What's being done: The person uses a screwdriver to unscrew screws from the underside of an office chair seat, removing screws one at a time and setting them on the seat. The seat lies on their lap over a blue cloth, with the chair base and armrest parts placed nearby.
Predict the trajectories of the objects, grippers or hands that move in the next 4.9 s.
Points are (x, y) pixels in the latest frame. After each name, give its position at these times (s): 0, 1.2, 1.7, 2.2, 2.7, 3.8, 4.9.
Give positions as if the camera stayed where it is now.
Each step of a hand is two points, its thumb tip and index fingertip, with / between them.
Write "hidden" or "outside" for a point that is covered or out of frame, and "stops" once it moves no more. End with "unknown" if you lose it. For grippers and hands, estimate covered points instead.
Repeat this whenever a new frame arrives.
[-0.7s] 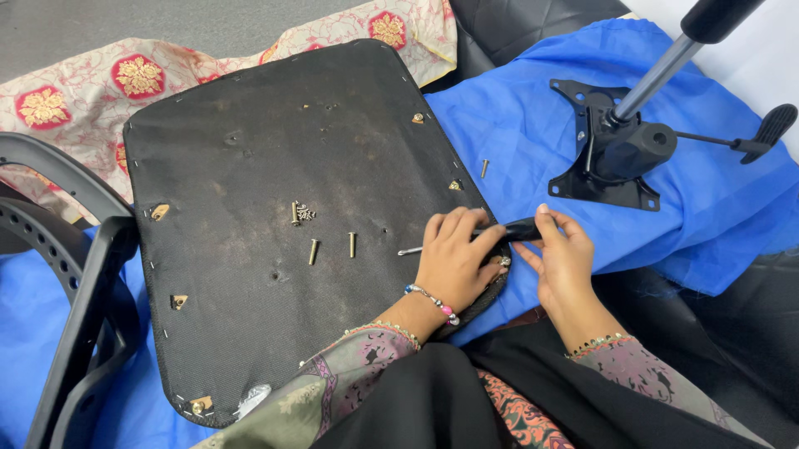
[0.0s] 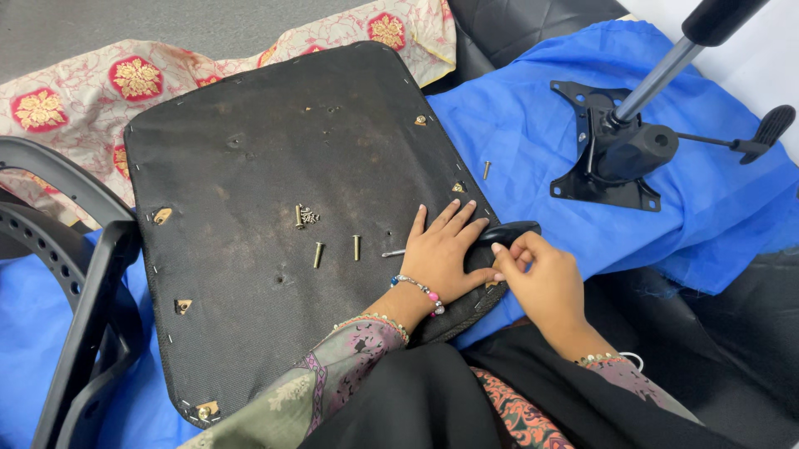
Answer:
left hand: (502, 278)/(483, 219) (500, 282)/(482, 223) (494, 263)/(483, 221) (485, 252)/(482, 224) (483, 254)/(482, 226) (483, 249)/(475, 222) (479, 244)/(471, 217)
right hand: (501, 249)/(518, 259) (504, 264)/(511, 261) (501, 262)/(525, 266) (502, 264)/(520, 259) (504, 273)/(506, 264) (499, 262)/(507, 261) (498, 263)/(504, 248)

